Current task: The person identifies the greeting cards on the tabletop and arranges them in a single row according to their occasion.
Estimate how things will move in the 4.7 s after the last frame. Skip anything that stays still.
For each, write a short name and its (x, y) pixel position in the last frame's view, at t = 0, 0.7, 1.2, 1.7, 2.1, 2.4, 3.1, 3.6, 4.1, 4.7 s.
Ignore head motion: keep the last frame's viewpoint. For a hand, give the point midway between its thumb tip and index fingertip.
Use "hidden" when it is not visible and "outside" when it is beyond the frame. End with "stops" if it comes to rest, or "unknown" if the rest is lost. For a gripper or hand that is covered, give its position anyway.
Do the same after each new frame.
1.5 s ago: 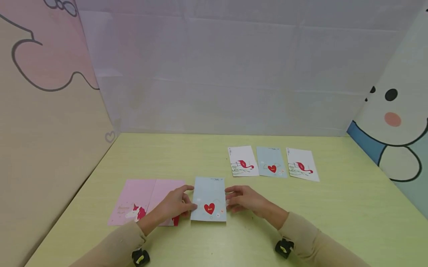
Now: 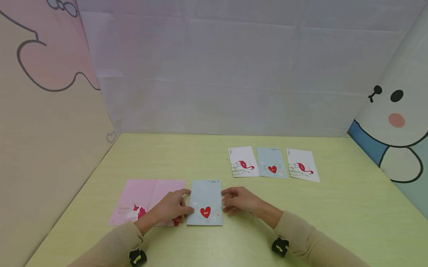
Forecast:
left hand: (192, 202) (201, 186) (221, 176) (233, 174) (239, 172) (246, 169) (259, 167) (257, 165) (257, 166) (253, 169)
right hand: (221, 199) (232, 183) (256, 167) (277, 164) (287, 162) (291, 161) (290, 162) (289, 163) (287, 165) (281, 167)

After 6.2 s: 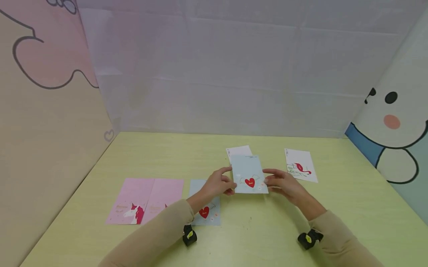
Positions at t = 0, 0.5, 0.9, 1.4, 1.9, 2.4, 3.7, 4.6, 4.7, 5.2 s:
light blue card with red heart: (249, 174) (243, 183) (241, 192) (238, 198) (238, 201) stops
white flamingo card: (239, 152) (239, 152) (239, 152) (239, 152) (239, 152) (239, 152) (239, 152) (239, 152) (239, 152) (243, 161)
left hand: (235, 176) (228, 185) (225, 195) (223, 202) (222, 204) (221, 205) (216, 198) (224, 160) (225, 159) (233, 160)
right hand: (264, 176) (258, 182) (255, 189) (252, 195) (251, 198) (250, 199) (248, 199) (267, 162) (267, 160) (264, 158)

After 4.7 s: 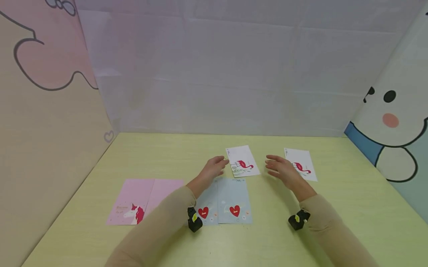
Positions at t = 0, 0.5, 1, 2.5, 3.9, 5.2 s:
white flamingo card: (242, 161) (242, 160) (244, 160) (265, 167) (278, 191) (273, 200)
left hand: (225, 159) (233, 160) (233, 161) (253, 171) (265, 195) (260, 205)
right hand: (266, 159) (264, 158) (263, 159) (278, 168) (290, 190) (285, 199)

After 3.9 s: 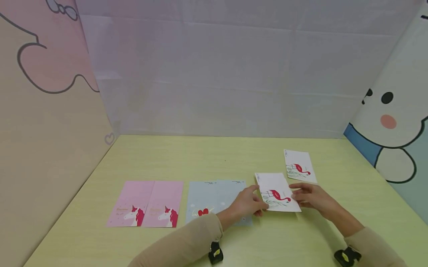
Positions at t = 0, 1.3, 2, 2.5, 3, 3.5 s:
white flamingo card: (277, 192) (272, 201) (271, 202) (274, 204) stops
left hand: (264, 196) (259, 206) (259, 209) (272, 188) (283, 171) (289, 171)
right hand: (289, 191) (284, 200) (284, 201) (304, 179) (321, 168) (322, 169)

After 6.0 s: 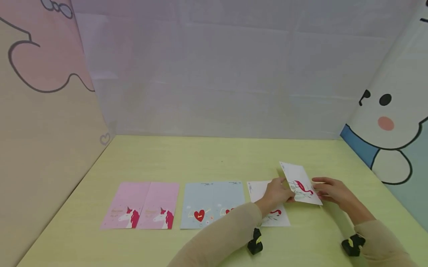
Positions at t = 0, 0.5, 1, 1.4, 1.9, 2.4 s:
white flamingo card: (300, 183) (301, 190) (303, 200) stops
left hand: (289, 186) (288, 190) (290, 204) stops
right hand: (311, 183) (313, 188) (313, 197) stops

